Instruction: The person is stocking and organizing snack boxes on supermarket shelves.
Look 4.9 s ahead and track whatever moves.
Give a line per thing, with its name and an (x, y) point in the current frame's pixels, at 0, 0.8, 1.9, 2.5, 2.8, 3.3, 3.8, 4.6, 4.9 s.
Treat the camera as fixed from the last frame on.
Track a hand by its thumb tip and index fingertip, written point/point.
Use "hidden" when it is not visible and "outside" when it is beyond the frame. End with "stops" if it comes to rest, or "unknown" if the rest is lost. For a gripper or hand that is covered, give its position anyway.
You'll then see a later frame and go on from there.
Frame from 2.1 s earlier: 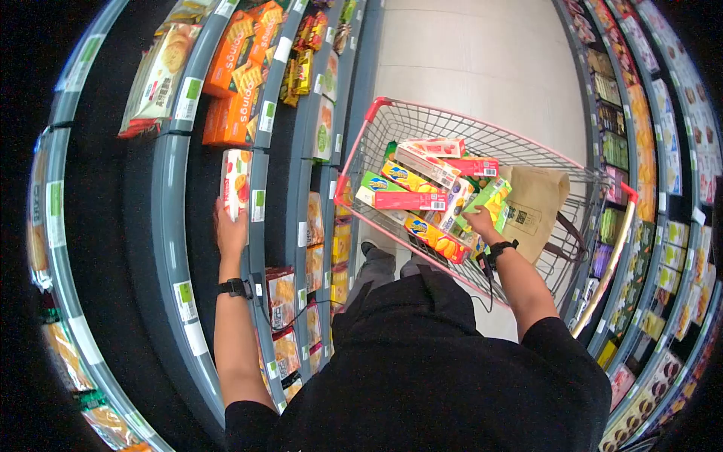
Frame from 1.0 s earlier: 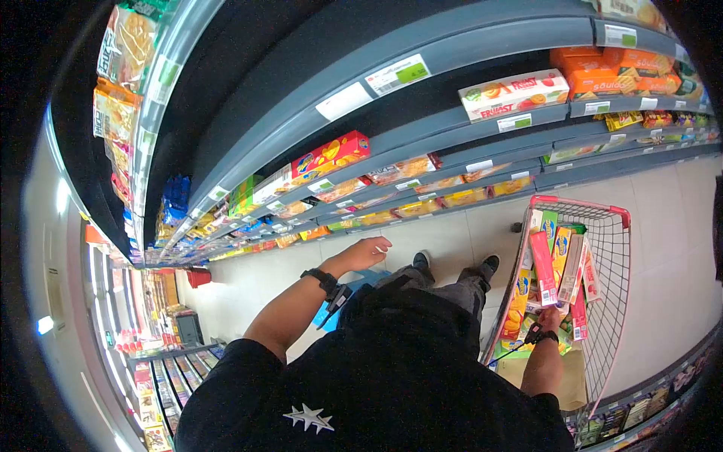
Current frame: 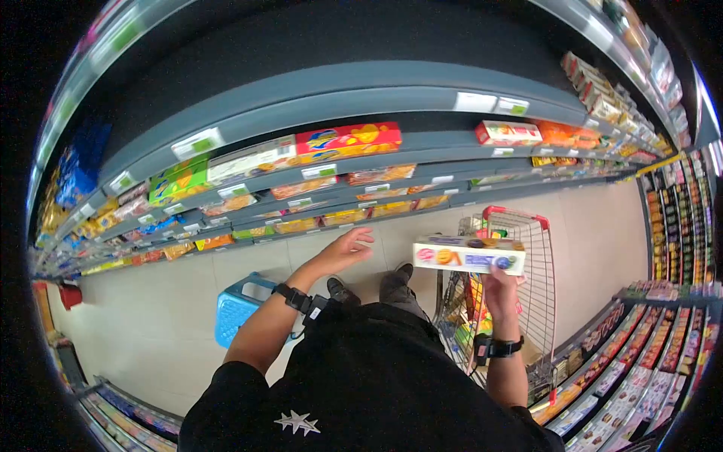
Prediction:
white and purple Fruitast biscuit box: (469, 257) (260, 309) (310, 297) (315, 302) (313, 310) (315, 313) (327, 259) (341, 208) (288, 201)
left hand: (368, 254)/(372, 230) (231, 284)/(245, 273) (255, 306)/(275, 293) (250, 321)/(265, 293) (245, 331)/(271, 292) (253, 332)/(279, 293) (263, 268)/(282, 246) (284, 217)/(285, 213) (242, 224)/(238, 204)
right hand: (493, 266)/(500, 251) (283, 307)/(270, 297) (358, 255)/(343, 258) (353, 247)/(345, 265) (344, 252)/(340, 272) (342, 254)/(335, 275) (384, 212)/(366, 217) (393, 182)/(394, 189) (346, 188)/(344, 178)

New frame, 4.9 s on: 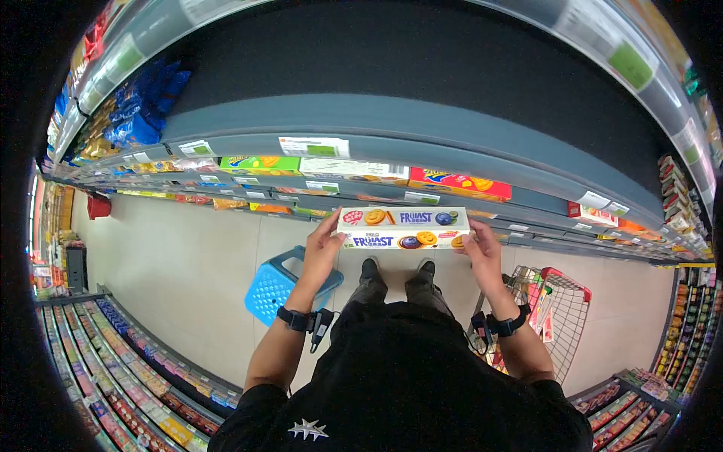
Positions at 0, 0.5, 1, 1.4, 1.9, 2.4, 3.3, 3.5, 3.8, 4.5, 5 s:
white and purple Fruitast biscuit box: (403, 228) (373, 210) (363, 204) (360, 212) (362, 260) (366, 265) (343, 180) (340, 174) (345, 170) (348, 156) (408, 122)
left hand: (344, 235)/(342, 210) (311, 217)/(312, 188) (311, 216)/(311, 179) (309, 241)/(312, 199) (313, 269)/(336, 248) (321, 263)/(345, 240) (278, 179)/(281, 160) (279, 172)/(281, 156) (289, 171)/(288, 152) (301, 158)/(294, 139) (374, 164)/(381, 143)
right hand: (465, 235)/(463, 222) (430, 233)/(438, 212) (418, 234)/(424, 206) (424, 228)/(434, 202) (402, 234)/(410, 217) (400, 238)/(405, 226) (396, 202)/(404, 181) (390, 187)/(400, 168) (392, 183)/(401, 167) (394, 176)/(412, 157) (488, 245)/(501, 238)

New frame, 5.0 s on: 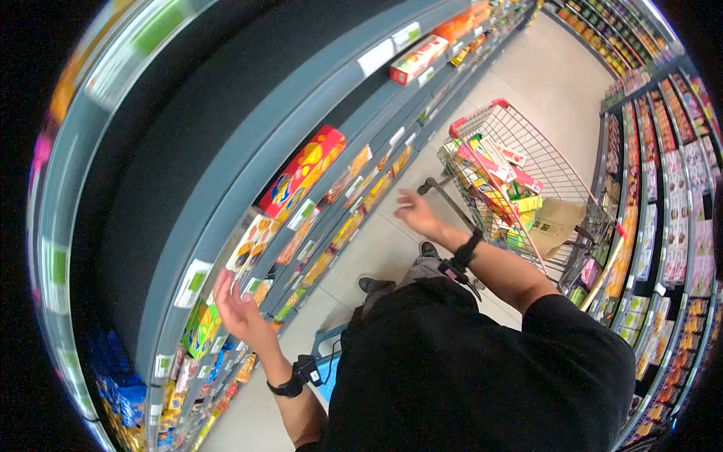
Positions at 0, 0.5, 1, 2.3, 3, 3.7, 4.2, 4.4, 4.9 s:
red and yellow biscuit box: (525, 180) (525, 180) (525, 180) (519, 184) (523, 172) (523, 204) stops
left hand: (243, 294)/(229, 279) (555, 176)/(527, 148) (676, 130)/(672, 142) (556, 121)/(543, 145) (543, 131)/(534, 152) (551, 138)/(540, 157) (550, 162)/(538, 175) (552, 169)/(543, 177) (546, 169)/(537, 178)
right hand: (395, 211)/(399, 193) (515, 195)/(523, 184) (532, 198)/(525, 196) (540, 191)/(536, 188) (541, 170)/(533, 168) (528, 180)/(532, 177) (527, 193)/(533, 190) (523, 196)/(525, 192) (534, 192)/(537, 187)

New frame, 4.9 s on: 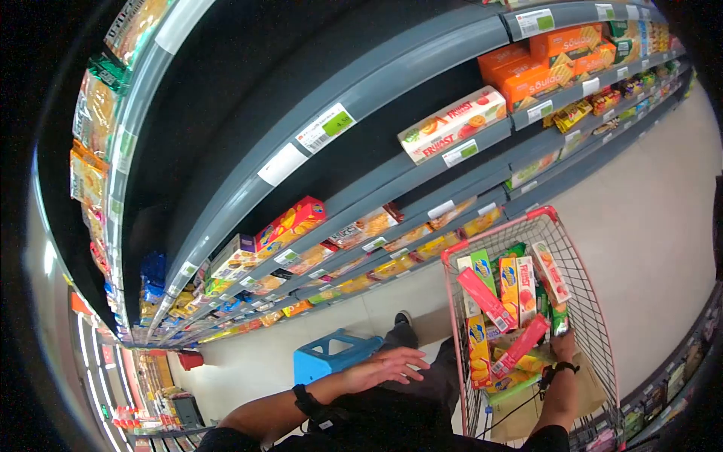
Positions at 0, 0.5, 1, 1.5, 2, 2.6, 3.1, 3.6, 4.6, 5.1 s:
green cracker packet: (559, 320) (562, 321) (374, 335) (272, 354) (247, 337) (236, 312) (236, 322) (234, 333) (215, 327) (232, 335)
left hand: (390, 359)/(424, 354) (387, 346)/(420, 345) (311, 335)/(327, 321) (252, 355)/(256, 347) (228, 346)/(232, 337) (221, 338)/(225, 327) (212, 319)/(216, 307) (200, 312)/(208, 303) (212, 358)/(214, 349) (213, 330)/(219, 320)
right hand: (555, 336)/(566, 330) (554, 347)/(570, 338) (383, 363)/(383, 336) (267, 365)/(259, 342) (233, 330)/(245, 319) (215, 326)/(224, 307) (227, 334)/(235, 310) (248, 371)/(247, 349) (208, 351)/(220, 328) (223, 352)/(223, 332)

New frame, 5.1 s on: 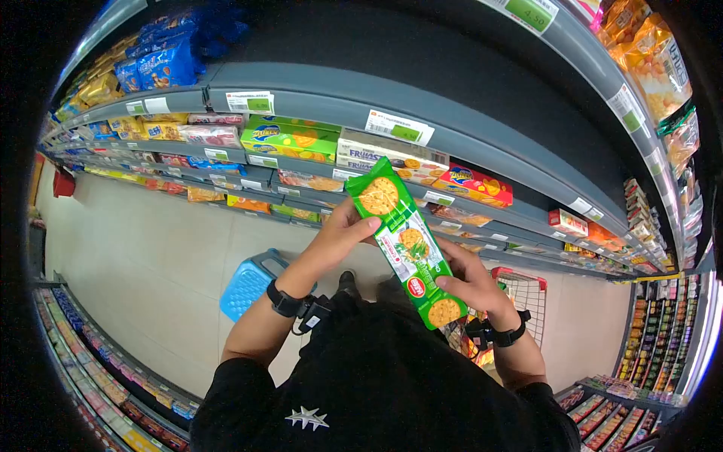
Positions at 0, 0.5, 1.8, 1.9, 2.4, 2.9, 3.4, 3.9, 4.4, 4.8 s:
green cracker packet: (407, 244) (405, 245) (403, 248) (404, 249) (404, 249) (398, 249) (422, 259) (429, 172) (430, 65) (439, 63)
left hand: (377, 217)/(380, 198) (376, 218)/(381, 197) (377, 219)/(382, 200) (378, 220)/(383, 201) (376, 218)/(383, 200) (374, 209)/(379, 189) (422, 244)/(426, 221) (352, 166)/(350, 130) (357, 39)/(347, 20) (360, 36)/(356, 12)
right hand: (434, 282)/(426, 238) (433, 285)/(426, 242) (431, 286)/(423, 245) (431, 286)/(424, 245) (429, 287)/(423, 246) (421, 293)/(416, 247) (443, 230)/(448, 206) (515, 181)/(509, 164) (499, 94)/(509, 83) (504, 89)/(517, 78)

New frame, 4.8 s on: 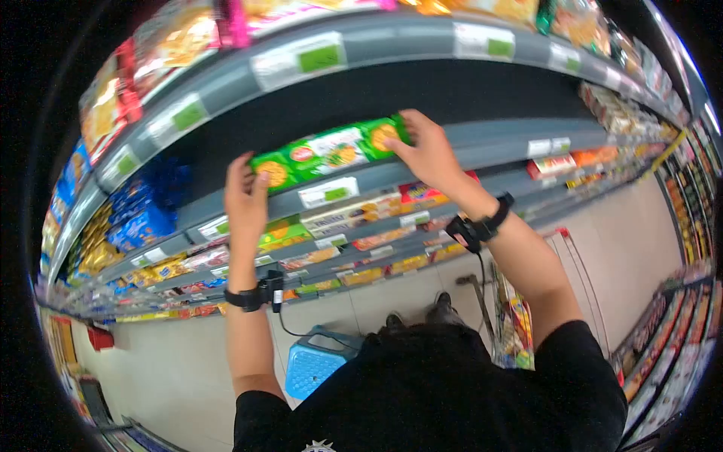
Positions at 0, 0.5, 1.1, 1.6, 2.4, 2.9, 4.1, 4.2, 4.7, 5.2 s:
green cracker packet: (330, 153) (373, 121) (415, 113) stops
green cracker packet: hidden hidden (574, 269) (574, 269) (565, 272) (566, 268) (592, 259) (598, 253) (581, 263) (511, 301)
red and yellow biscuit box: hidden (608, 274) (586, 291) (556, 303) (556, 303) (556, 303) (556, 303) (556, 303) (556, 303) hidden
left hand: (264, 173)/(251, 155) (288, 140)/(279, 124) (559, 160)/(551, 142) (680, 237)/(669, 246) (651, 233)/(653, 226) (647, 238)/(648, 243) (626, 231)/(614, 247) (612, 237)/(597, 246) (555, 276)/(550, 271) (471, 323)/(466, 302)
right hand: (387, 139)/(395, 118) (458, 124)/(460, 100) (583, 282)/(585, 281) (570, 280)/(574, 276) (560, 285)/(564, 279) (560, 280)/(566, 278) (584, 276)/(587, 261) (589, 272)/(592, 255) (579, 278)/(580, 252) (536, 275)/(524, 269)

